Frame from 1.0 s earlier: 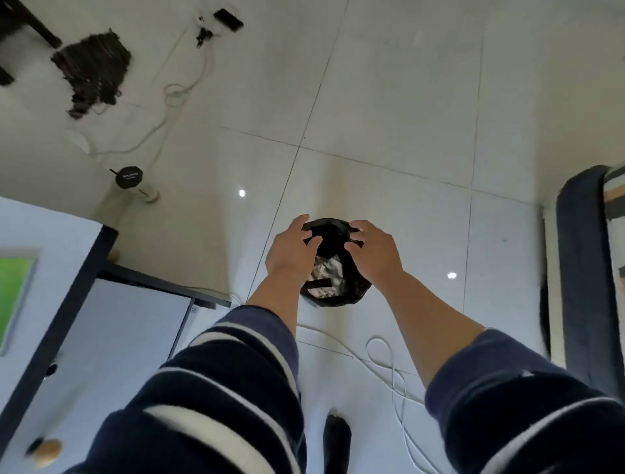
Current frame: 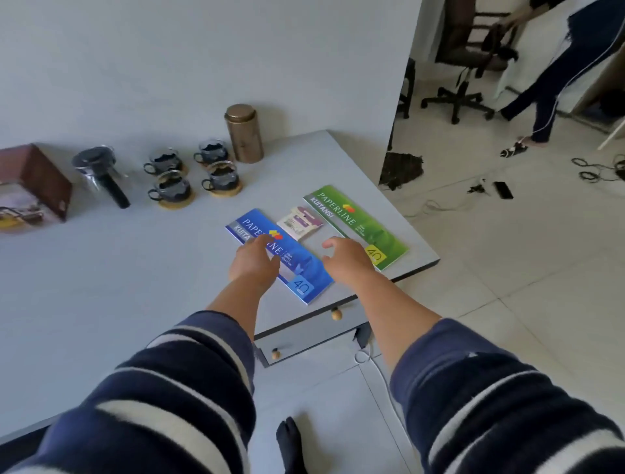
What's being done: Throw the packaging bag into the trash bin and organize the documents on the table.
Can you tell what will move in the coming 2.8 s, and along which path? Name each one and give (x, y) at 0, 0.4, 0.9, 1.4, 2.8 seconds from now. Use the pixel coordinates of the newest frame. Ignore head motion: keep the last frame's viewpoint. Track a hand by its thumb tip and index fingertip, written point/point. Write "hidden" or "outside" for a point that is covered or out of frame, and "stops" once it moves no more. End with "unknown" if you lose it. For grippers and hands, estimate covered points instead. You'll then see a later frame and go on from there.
blue Paperline receipt book: (280, 255) (282, 259) (287, 263) (287, 255) (296, 192)
green Paperline receipt book: (355, 227) (355, 227) (348, 238) (356, 251) (308, 184)
small white and purple box: (300, 223) (294, 219) (314, 198) (322, 204) (288, 135)
left hand: (275, 252)/(272, 235) (261, 241)/(236, 222) (264, 244)/(239, 217) (270, 221)/(253, 205) (279, 141)/(279, 140)
right hand: (328, 255)/(324, 241) (299, 226)/(312, 214) (315, 195)/(328, 200) (314, 215)/(335, 215) (290, 137)/(298, 141)

